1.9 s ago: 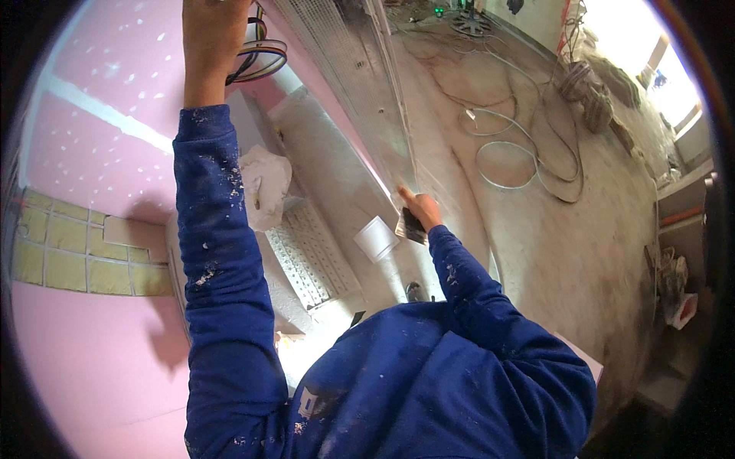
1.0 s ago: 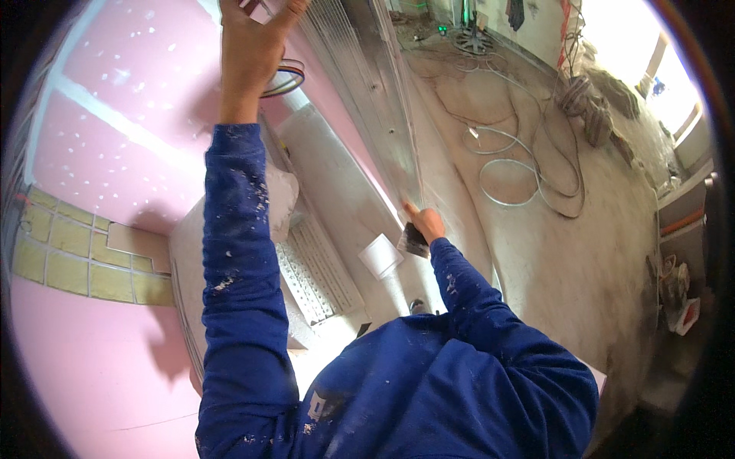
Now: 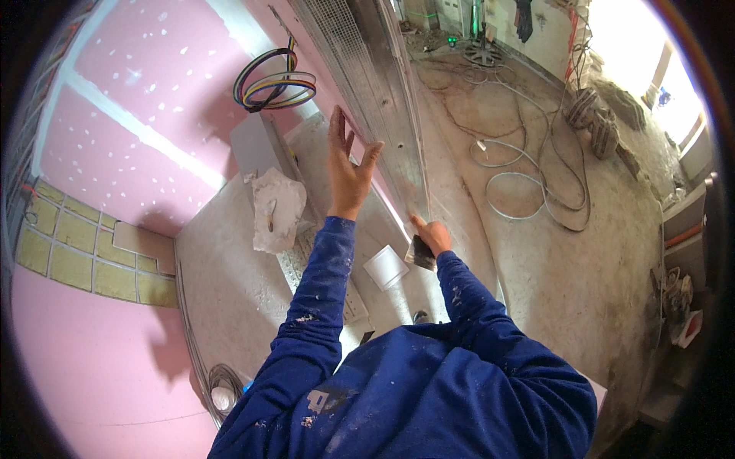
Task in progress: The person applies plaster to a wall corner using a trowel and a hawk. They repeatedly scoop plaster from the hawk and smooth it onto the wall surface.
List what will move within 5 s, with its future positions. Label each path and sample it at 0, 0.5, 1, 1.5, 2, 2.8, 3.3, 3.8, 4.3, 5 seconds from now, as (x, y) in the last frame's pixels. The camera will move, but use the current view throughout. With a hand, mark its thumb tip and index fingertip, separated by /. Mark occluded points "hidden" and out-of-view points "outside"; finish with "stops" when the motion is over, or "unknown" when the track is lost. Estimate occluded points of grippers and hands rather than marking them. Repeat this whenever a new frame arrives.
left hand: (384, 145)/(337, 111) (369, 110)/(309, 79) outside (342, 1)/outside unknown

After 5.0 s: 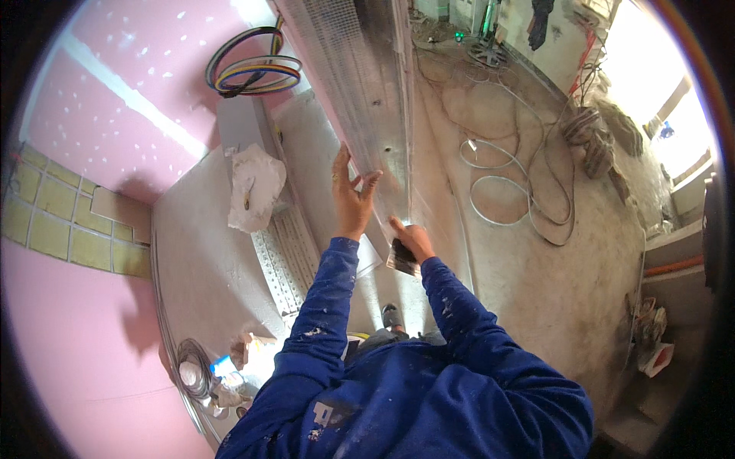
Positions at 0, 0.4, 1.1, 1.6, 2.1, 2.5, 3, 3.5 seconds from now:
roll of white mesh tape: (388, 231) (388, 237) (400, 222) (390, 216) (394, 229) stops
flat metal scraper blade: (403, 257) (420, 279) (414, 264) (410, 260) (425, 269) stops
left hand: (379, 174)/(345, 149) (371, 176)/(341, 155) (385, 202)/(368, 160) (383, 189)/(350, 154) (380, 183)/(340, 148) stops
right hand: (392, 220)/(405, 237) (390, 253)/(395, 241) (396, 237)/(394, 226) (389, 233)/(388, 225) (399, 243)/(398, 231) stops

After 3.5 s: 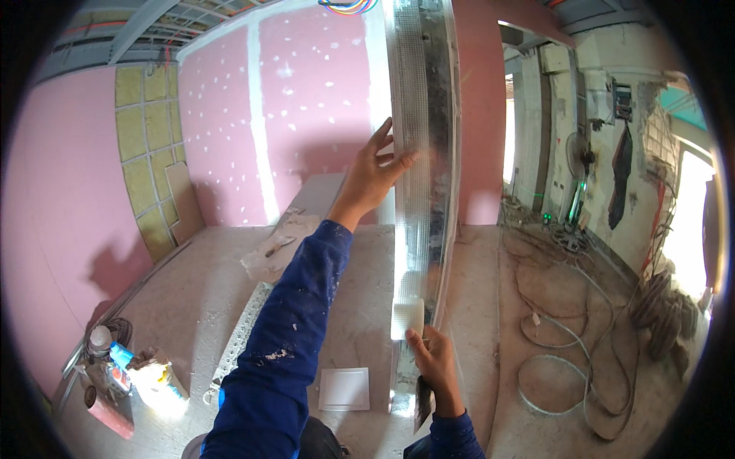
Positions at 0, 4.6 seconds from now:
roll of white mesh tape: (407, 319) (395, 413)
flat metal scraper blade: (423, 402) (397, 437)
right hand: (407, 331)/(410, 337) (401, 404)/(392, 423)

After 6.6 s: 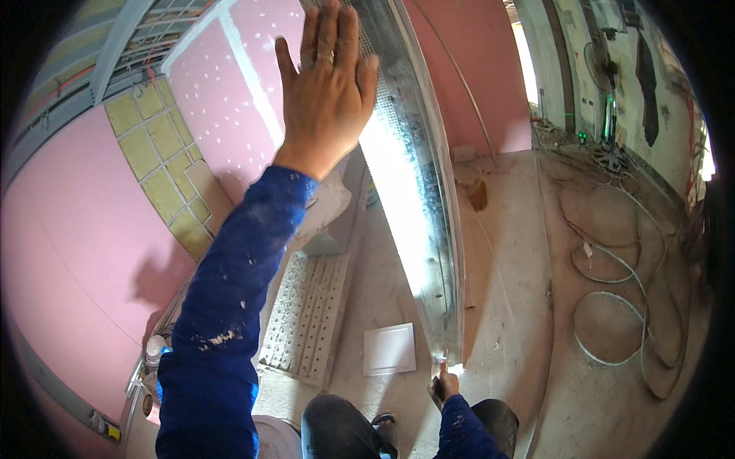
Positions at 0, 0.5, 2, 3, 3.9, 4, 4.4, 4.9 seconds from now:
roll of white mesh tape: (438, 369) (437, 371) (451, 376) stops
flat metal scraper blade: (436, 392) (438, 395) (459, 401) (453, 402) (449, 402) (450, 402) (449, 401) (456, 404)
left hand: (373, 59)/(351, 9) (413, 192)/(405, 142) (428, 279)/(410, 237) (437, 321)/(425, 282) (447, 341)/(429, 297) (446, 342)/(428, 298) (440, 330)/(426, 288) (446, 353)/(435, 319)
right hand: (443, 360)/(437, 381) (444, 362)/(439, 382) (453, 362)/(456, 382) (453, 360)/(451, 384) (448, 359)/(452, 379) (447, 359)/(452, 378) (448, 359)/(453, 377) (453, 363)/(453, 385)

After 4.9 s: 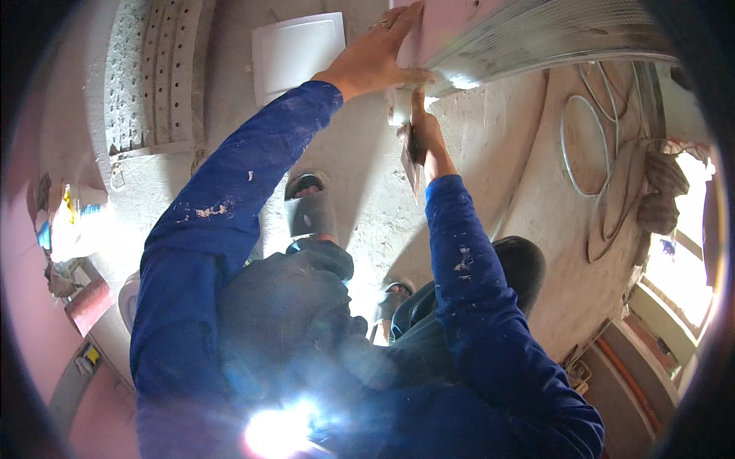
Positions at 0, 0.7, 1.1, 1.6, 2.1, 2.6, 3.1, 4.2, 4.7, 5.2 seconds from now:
roll of white mesh tape: (402, 107) (404, 107) (406, 106) (408, 105) (408, 104) (407, 112) (405, 143) (404, 109) (400, 129) (394, 155)
flat metal scraper blade: (411, 156) (415, 160) (461, 201) (445, 180) (434, 92) (427, 80) (427, 79) (416, 91) stops
left hand: (433, 79)/(418, 11) (403, 122)/(399, 115) (400, 113)/(399, 115) (411, 114)/(410, 123) (413, 112)/(408, 125) (411, 129)/(401, 129) (412, 156)/(400, 150) (407, 117)/(401, 125) (400, 147)/(393, 143) (402, 136)/(401, 149)
right hand: (415, 91)/(402, 123) (424, 87)/(407, 120) (455, 149)/(427, 163) (452, 158)/(442, 149) (452, 97)/(448, 92) (452, 86)/(456, 88) (451, 85)/(455, 87) (438, 99)/(439, 101) stops

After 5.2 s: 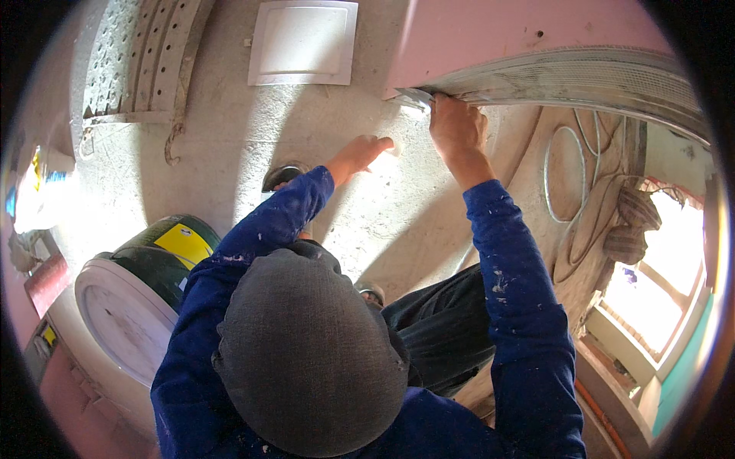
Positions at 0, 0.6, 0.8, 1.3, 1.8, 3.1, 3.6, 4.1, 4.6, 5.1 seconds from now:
roll of white mesh tape: (382, 158) (391, 120) (389, 116) (389, 117) (385, 130) (377, 152) (385, 132) (390, 119) (387, 116) (299, 98)
flat metal scraper blade: (417, 96) (409, 105) (409, 101) (410, 99) (409, 111) (406, 100) (409, 103) (400, 109) (395, 107) (398, 133)
left hand: (395, 140)/(389, 153) (399, 120)/(382, 130) (397, 122)/(381, 134) (398, 125)/(381, 119) (395, 137)/(377, 141) (389, 150)/(361, 159) (390, 138)/(372, 142) (395, 127)/(380, 130) (391, 124)/(377, 128) (296, 129)/(275, 96)
right hand: (441, 108)/(440, 109) (424, 116)/(426, 119) (426, 114)/(424, 116) (429, 114)/(427, 116) (424, 117)/(428, 120) (429, 112)/(425, 113) (431, 118)/(428, 117) (414, 116)/(415, 116) (410, 116)/(410, 115) (409, 128)/(405, 124)

